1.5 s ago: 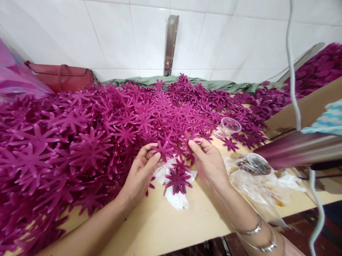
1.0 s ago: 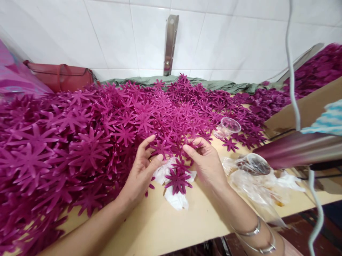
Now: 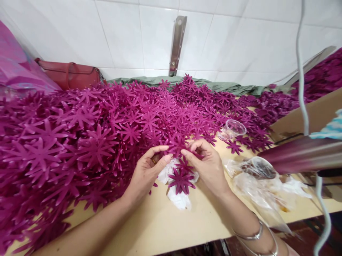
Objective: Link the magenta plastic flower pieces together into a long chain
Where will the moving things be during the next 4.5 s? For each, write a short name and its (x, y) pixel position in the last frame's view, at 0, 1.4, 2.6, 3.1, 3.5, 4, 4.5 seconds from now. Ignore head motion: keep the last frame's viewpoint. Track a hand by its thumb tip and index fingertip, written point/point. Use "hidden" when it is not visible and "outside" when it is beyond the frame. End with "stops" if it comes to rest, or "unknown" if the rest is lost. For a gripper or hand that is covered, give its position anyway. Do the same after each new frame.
magenta plastic flower stack: (177, 147) (172, 151) (170, 150) (170, 147) (176, 152) (169, 148) (170, 147)
magenta plastic flower piece: hidden hidden (196, 139) (198, 145) (184, 155) hidden hidden
left hand: (172, 156)/(169, 149) (172, 159)/(167, 145) (166, 153)/(158, 139) (167, 154)/(166, 147) (173, 160)/(172, 151) (167, 157)/(166, 150) (162, 155)/(167, 149)
right hand: (183, 150)/(192, 154) (179, 156)/(175, 157) (211, 132)/(198, 134) (197, 139)/(195, 145) (179, 153)/(188, 161) (195, 143)/(197, 132) (190, 147)/(188, 145)

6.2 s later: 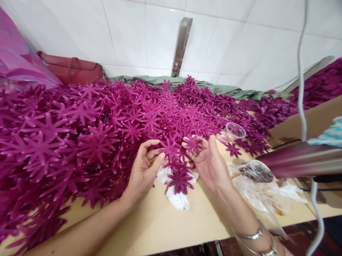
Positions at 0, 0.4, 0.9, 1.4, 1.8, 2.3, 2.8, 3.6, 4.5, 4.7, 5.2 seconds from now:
magenta plastic flower stack: (170, 148) (171, 147) (172, 155) (172, 147) (172, 151) (176, 159) (171, 153) (169, 148) (167, 149) (169, 148) (170, 147)
magenta plastic flower piece: (193, 144) (191, 147) (180, 158) hidden hidden hidden hidden hidden hidden hidden hidden
magenta plastic flower piece: hidden hidden hidden hidden hidden hidden (196, 139) (191, 148) hidden hidden hidden
left hand: (166, 153)/(159, 143) (167, 155)/(166, 150) (168, 155)/(169, 156) (165, 156)/(170, 148) (169, 158)/(163, 149) (171, 158)/(170, 154) (166, 154)/(162, 148) (166, 154)/(163, 147) (164, 153)/(167, 151) (165, 155)/(169, 151) (164, 154)/(162, 151)
right hand: (207, 136)/(196, 139) (188, 146)/(193, 147) (178, 154)/(183, 160) (183, 152)/(184, 141) (176, 158)/(176, 152) (185, 150)/(184, 153) (202, 137)/(197, 138) (188, 146)/(194, 153) (199, 141)/(204, 133) (185, 152)/(189, 138) (189, 148)/(189, 148)

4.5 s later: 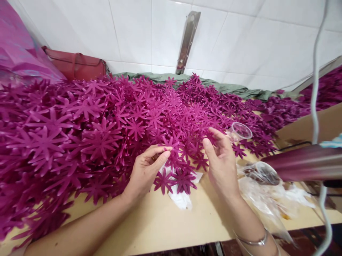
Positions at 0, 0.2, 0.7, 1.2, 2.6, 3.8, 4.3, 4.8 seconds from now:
magenta plastic flower stack: (170, 147) (172, 147) (174, 145) (174, 152) stops
left hand: (168, 152)/(171, 150) (169, 153)/(173, 149) (168, 152)/(166, 150) (175, 158)/(168, 155) (170, 152)/(166, 147) (176, 159)/(174, 157) (171, 154)/(170, 156) (170, 153)/(169, 153)
right hand: (205, 140)/(210, 132) (189, 152)/(194, 137) (194, 147)/(194, 147) (180, 155)/(180, 153) (208, 138)/(208, 137) (180, 157)/(180, 158) (206, 141)/(203, 148) (205, 140)/(208, 133)

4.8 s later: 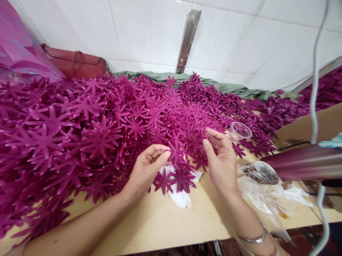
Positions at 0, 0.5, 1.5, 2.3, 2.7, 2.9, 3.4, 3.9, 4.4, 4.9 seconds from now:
magenta plastic flower stack: (176, 151) (178, 155) (179, 157) (174, 150) (173, 145) (179, 152) (177, 152) (176, 151) (176, 152) (177, 155)
magenta plastic flower piece: hidden hidden hidden (197, 144) (190, 149) (186, 159) (204, 144) hidden hidden hidden
left hand: (170, 152)/(169, 153) (177, 159)/(176, 155) (172, 154)/(171, 155) (165, 147)/(165, 144) (174, 156)/(168, 143) (178, 161)/(175, 155) (171, 155)/(171, 157) (171, 153)/(169, 146) (176, 158)/(171, 149) (176, 157)/(174, 152)
right hand: (205, 139)/(208, 132) (183, 153)/(182, 156) (198, 144)/(197, 149) (198, 142)/(200, 141) (189, 148)/(197, 152) (179, 155)/(189, 160) (200, 145)/(198, 140) (201, 143)/(207, 131) (180, 154)/(179, 155) (182, 155)/(179, 158)

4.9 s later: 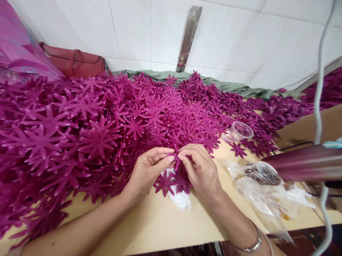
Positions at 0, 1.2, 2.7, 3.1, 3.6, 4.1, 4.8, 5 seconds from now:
magenta plastic flower stack: (176, 155) (178, 158) (172, 145) (176, 152) (169, 148) (172, 147) (172, 150) (174, 151)
magenta plastic flower piece: hidden hidden (195, 146) (187, 160) (198, 146) (196, 150) (201, 147) hidden
left hand: (176, 158)/(174, 152) (172, 155)/(171, 156) (167, 151)/(168, 142) (179, 163)/(179, 152) (169, 152)/(169, 149) (171, 155)/(172, 140) (169, 154)/(168, 154) (171, 157)/(172, 154)
right hand: (181, 155)/(179, 158) (193, 147)/(191, 155) (194, 145)/(196, 147) (180, 154)/(188, 162) (199, 141)/(199, 148) (195, 145)/(198, 153) (204, 141)/(206, 144) (187, 154)/(195, 138)

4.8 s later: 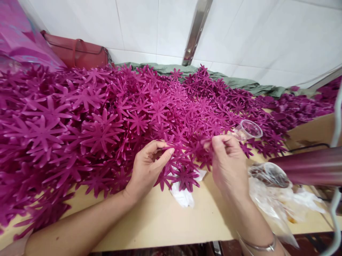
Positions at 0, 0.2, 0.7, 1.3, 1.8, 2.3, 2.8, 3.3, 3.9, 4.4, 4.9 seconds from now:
magenta plastic flower stack: (176, 147) (178, 148) (175, 144) (180, 150) (176, 149) (172, 142) (180, 151) (182, 153) (172, 140) (177, 141) (177, 148)
magenta plastic flower piece: hidden hidden hidden hidden hidden hidden hidden hidden (198, 145) (193, 154) (194, 159)
left hand: (173, 151)/(171, 151) (175, 154)/(176, 151) (172, 148)/(167, 134) (180, 156)/(178, 147) (173, 148)/(173, 149) (167, 145)/(166, 143) (180, 155)/(179, 155) (177, 151)/(177, 154) (164, 141)/(167, 138) (179, 155)/(182, 148) (176, 151)/(174, 154)
right hand: (211, 139)/(212, 141) (192, 151)/(201, 136) (198, 145)/(203, 138) (187, 152)/(185, 156) (208, 142)/(207, 144) (219, 135)/(213, 131) (185, 153)/(184, 155) (202, 141)/(199, 145) (205, 138)/(200, 136) (189, 149)/(194, 157) (190, 149)/(197, 157)

